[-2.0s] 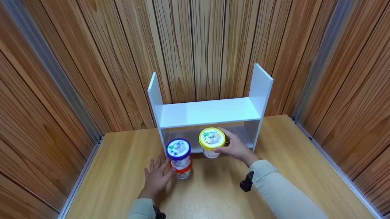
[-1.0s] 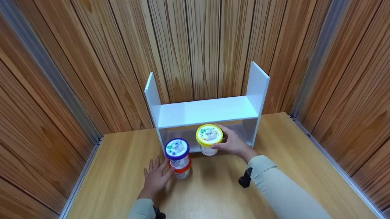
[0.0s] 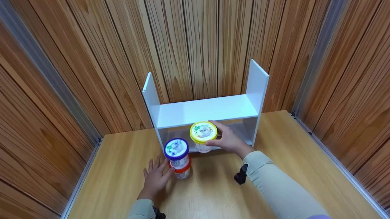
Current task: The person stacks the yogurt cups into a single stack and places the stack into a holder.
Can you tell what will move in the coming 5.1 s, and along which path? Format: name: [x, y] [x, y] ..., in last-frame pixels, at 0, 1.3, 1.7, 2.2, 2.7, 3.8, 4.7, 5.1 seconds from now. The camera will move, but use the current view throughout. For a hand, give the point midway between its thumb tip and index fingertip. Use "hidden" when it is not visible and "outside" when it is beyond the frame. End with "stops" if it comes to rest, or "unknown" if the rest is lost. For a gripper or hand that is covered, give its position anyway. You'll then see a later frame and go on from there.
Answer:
yogurt cup with yellow lid: [204, 136] [197, 135] [196, 134] [194, 133] [192, 133] [186, 133] [178, 136] [177, 136]
right hand: [208, 132] [202, 130] [201, 130] [199, 129] [197, 128] [191, 127] [184, 129] [183, 130]

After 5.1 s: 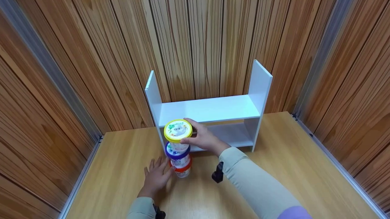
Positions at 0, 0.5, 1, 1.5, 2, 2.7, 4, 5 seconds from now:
right hand: [184, 129] [183, 131] [181, 131] [181, 131] [181, 130] [185, 124] [213, 116] unknown

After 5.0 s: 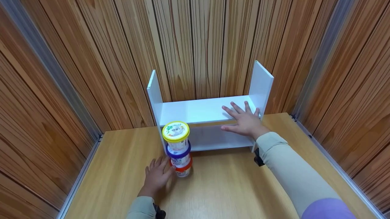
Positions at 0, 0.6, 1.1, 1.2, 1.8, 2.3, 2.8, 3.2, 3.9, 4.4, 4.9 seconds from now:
yogurt cup with yellow lid: [177, 137] [177, 137] [177, 137] [177, 137] [177, 137] [177, 137] [177, 137] [176, 137] [179, 135] [182, 133] [185, 131]

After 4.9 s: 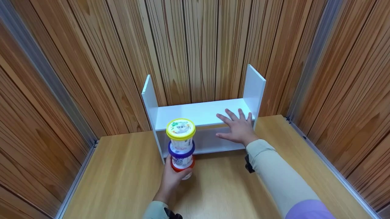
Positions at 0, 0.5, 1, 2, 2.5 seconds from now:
yogurt cup with yellow lid: [181, 135] [184, 132] [185, 130] [188, 122] [189, 117]
yogurt cup with blue lid: [182, 158] [184, 156] [186, 153] [189, 145] [190, 142]
yogurt cup with red lid: [184, 171] [186, 170] [188, 168] [191, 162] [193, 159]
left hand: [186, 159] [188, 157] [190, 155] [194, 148] [195, 145]

